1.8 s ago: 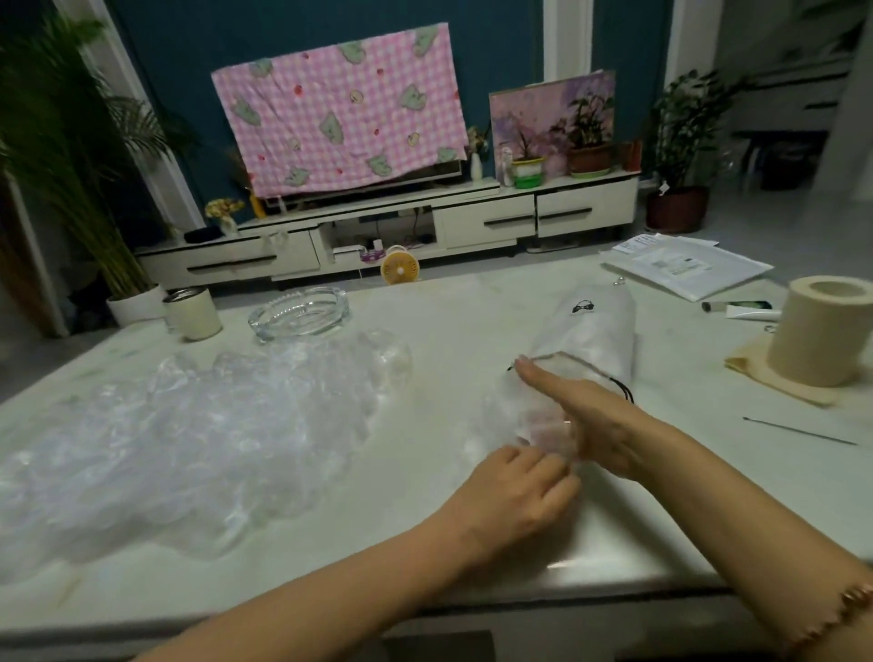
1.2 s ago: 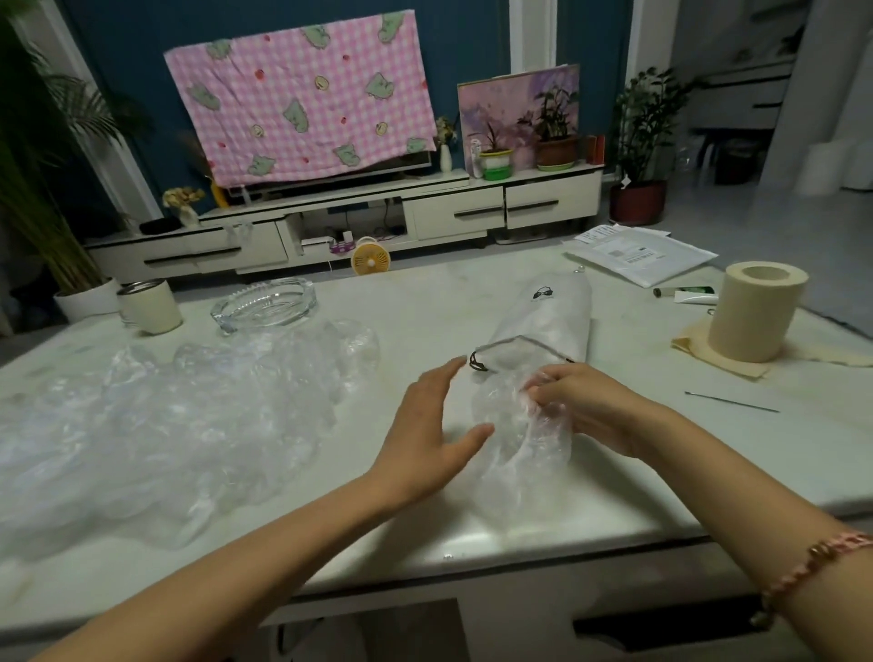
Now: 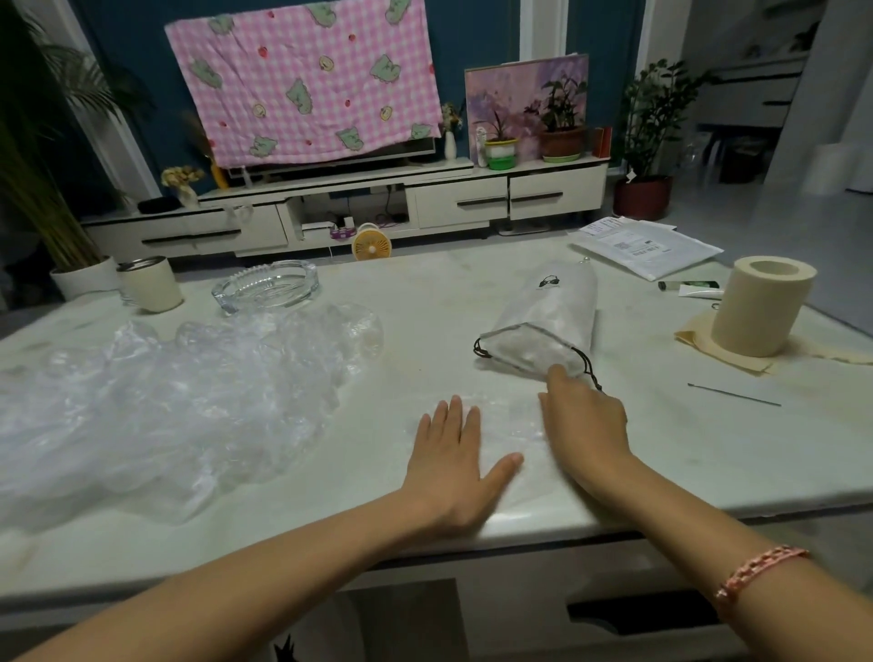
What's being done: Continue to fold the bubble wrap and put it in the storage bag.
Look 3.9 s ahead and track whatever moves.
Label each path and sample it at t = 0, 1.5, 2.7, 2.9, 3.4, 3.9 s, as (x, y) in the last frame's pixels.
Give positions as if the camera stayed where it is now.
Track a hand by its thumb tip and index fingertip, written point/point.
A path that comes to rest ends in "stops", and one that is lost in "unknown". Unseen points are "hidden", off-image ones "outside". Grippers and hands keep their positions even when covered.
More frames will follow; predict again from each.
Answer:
clear plastic wrap piece: (505, 444) (480, 426) (496, 482) (482, 463) (479, 431) (496, 443)
left hand: (510, 450)/(471, 399) (442, 400)/(445, 429) (476, 386)/(434, 387) (442, 353)/(407, 364) (463, 380)/(465, 383) (491, 385)/(510, 391)
right hand: (555, 383)/(554, 374) (493, 401)/(525, 417) (442, 418)/(440, 400) (456, 420)/(469, 418) (475, 377)/(463, 371) (511, 383)/(487, 386)

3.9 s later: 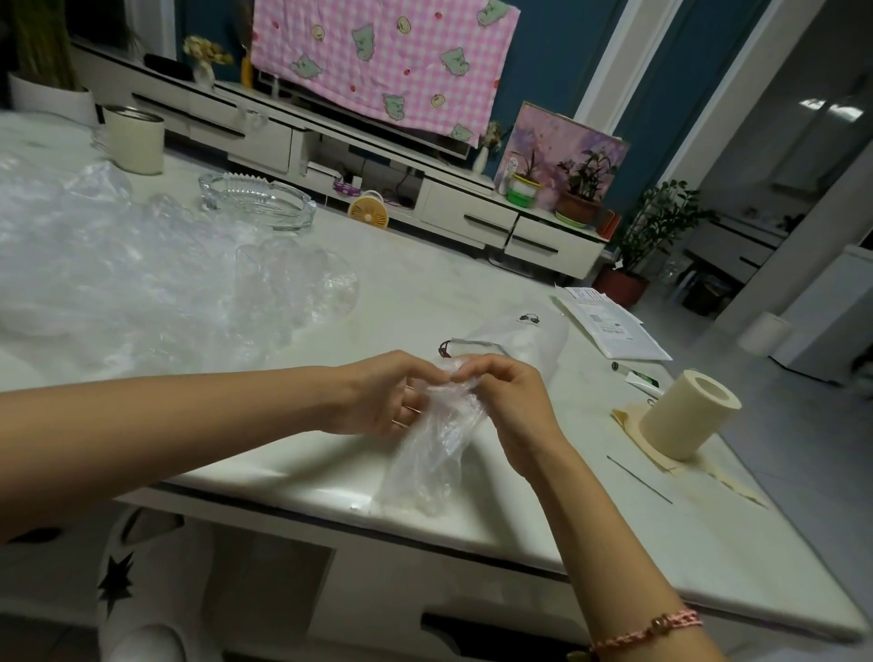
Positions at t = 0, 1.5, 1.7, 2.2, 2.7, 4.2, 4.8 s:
white drawstring storage bag: (518, 341) (518, 341) (518, 341) (518, 341) (518, 341) (525, 351) (497, 329)
clear plastic wrap piece: (435, 440) (464, 379) (459, 374) (457, 397) (462, 413) hidden hidden
left hand: (453, 385)/(465, 398) (458, 374)/(460, 380) (454, 370)/(452, 363) (423, 387)/(446, 396) (446, 379)/(464, 386) (478, 388)/(511, 390) (360, 331)/(344, 320)
right hand: (470, 391)/(452, 383) (449, 387)/(446, 379) (462, 398)/(458, 368) (448, 392)/(456, 384) (453, 416)/(454, 414) (525, 390)/(536, 371) (471, 349)/(480, 325)

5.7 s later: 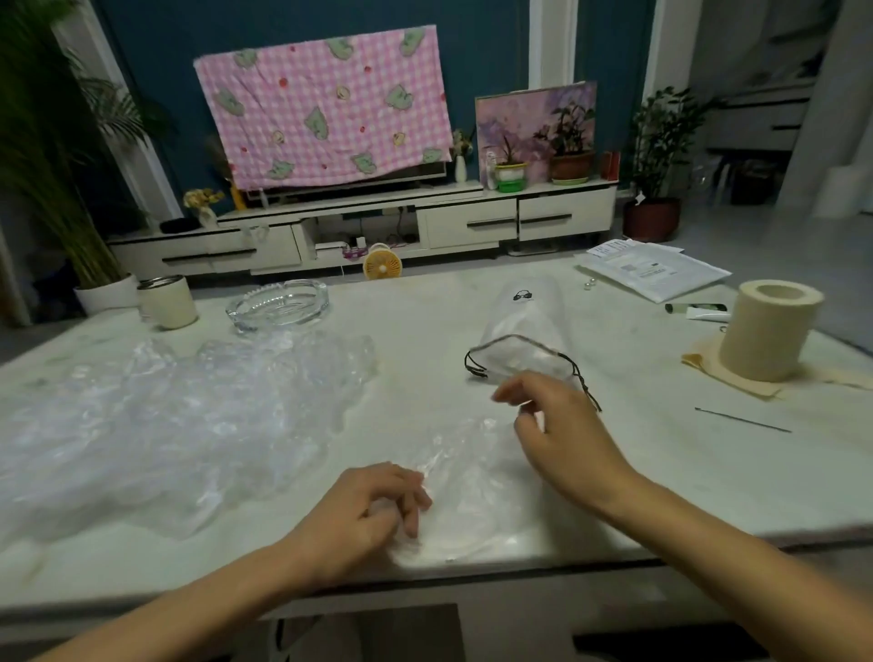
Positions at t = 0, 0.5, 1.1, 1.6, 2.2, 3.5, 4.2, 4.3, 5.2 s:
clear plastic wrap piece: (464, 485) (441, 484) (455, 451) (464, 480) (476, 493) (464, 442) (536, 517) (549, 507) (527, 488)
left hand: (395, 517)/(418, 535) (434, 509)/(413, 429) (404, 422)/(411, 441) (400, 392)/(400, 382) (463, 486)/(460, 431) (413, 409)/(388, 419) (500, 432)/(485, 416) (469, 393)/(452, 385) (498, 429)/(518, 427)
right hand: (525, 409)/(489, 395) (456, 470)/(459, 418) (500, 433)/(494, 432) (513, 381)/(515, 365) (479, 422)/(470, 409) (513, 402)/(529, 397) (477, 472)/(464, 462) (477, 465)/(485, 458) (525, 408)/(490, 399)

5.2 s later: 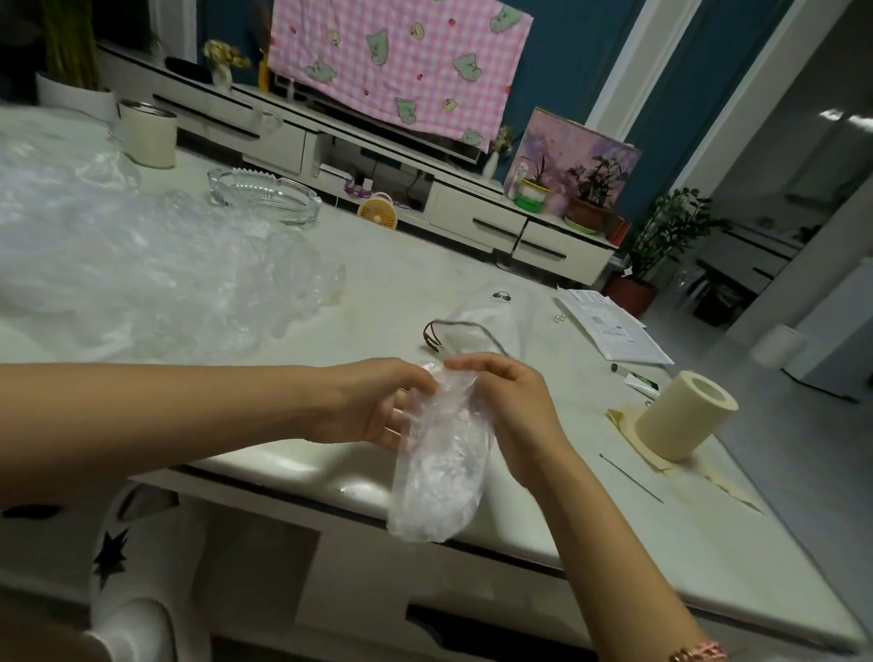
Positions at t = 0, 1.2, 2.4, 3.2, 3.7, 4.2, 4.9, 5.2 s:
white drawstring storage bag: (487, 325) (487, 325) (487, 325) (487, 325) (487, 325) (492, 330) (451, 312) (451, 312)
clear plastic wrap piece: (441, 453) (435, 385) (422, 393) (442, 369) (504, 378) (492, 358) hidden hidden
left hand: (437, 394)/(455, 400) (428, 385)/(437, 374) (399, 381)/(408, 373) (461, 359)/(465, 373) (471, 362)/(465, 364) (467, 353)/(475, 347) (350, 287)/(357, 258) (272, 239)/(266, 215)
right hand: (469, 387)/(444, 363) (425, 390)/(434, 366) (417, 379)/(409, 375) (448, 359)/(433, 360) (509, 385)/(516, 380) (503, 360)/(510, 361) (456, 340)/(465, 323) (461, 298)/(462, 275)

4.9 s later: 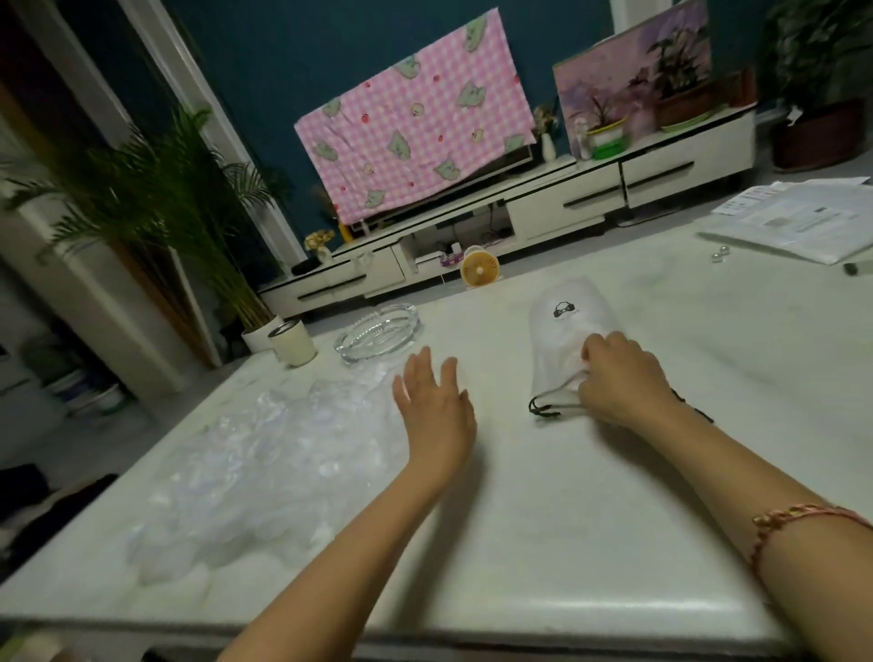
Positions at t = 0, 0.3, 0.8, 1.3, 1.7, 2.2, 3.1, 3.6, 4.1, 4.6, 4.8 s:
clear plastic wrap piece: hidden hidden (465, 489) (564, 498) (569, 505) (613, 542) (579, 496) (566, 513) (568, 518) (572, 478) (586, 481)
left hand: (460, 388)/(451, 358) (382, 385)/(369, 368) (507, 411)/(500, 374) (398, 418)/(412, 407) (310, 406)/(310, 377) (574, 527)/(575, 535) (566, 486)/(563, 453) (559, 562)/(572, 512) (524, 556)/(534, 526) (493, 450)/(485, 473) (496, 453)/(479, 452)
right hand: (592, 375)/(592, 349) (565, 336)/(552, 311) (469, 367)/(461, 383) (644, 444)/(642, 438) (607, 450)/(585, 414) (653, 601)/(620, 491) (562, 473)/(562, 462) (585, 486)/(569, 459) (611, 543)/(611, 524) (632, 434)/(661, 453) (655, 439)/(678, 421)

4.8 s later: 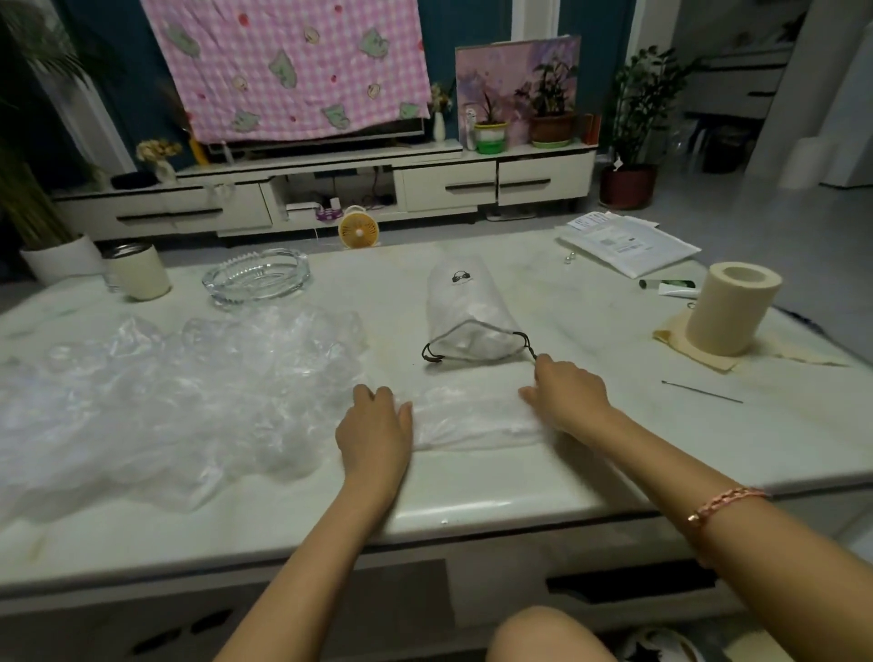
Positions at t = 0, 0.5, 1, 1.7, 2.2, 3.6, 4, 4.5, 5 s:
clear plastic wrap piece: (472, 418) (457, 424) (456, 427) (435, 472) (420, 456) (359, 443) (369, 428) (398, 412) (408, 414)
left hand: (402, 394)/(383, 394) (410, 397)/(389, 391) (399, 395)/(385, 388) (374, 379)/(387, 402) (395, 377)/(398, 403) (328, 386)/(351, 394) (352, 388)/(351, 400) (398, 410)/(377, 382) (394, 405)/(387, 378)
right hand: (526, 385)/(542, 374) (423, 413)/(422, 397) (413, 420)/(427, 407) (415, 407)/(398, 396) (441, 400)/(398, 397) (379, 416)/(336, 384) (370, 458)/(380, 466) (392, 411)/(410, 407) (422, 411)/(421, 399)

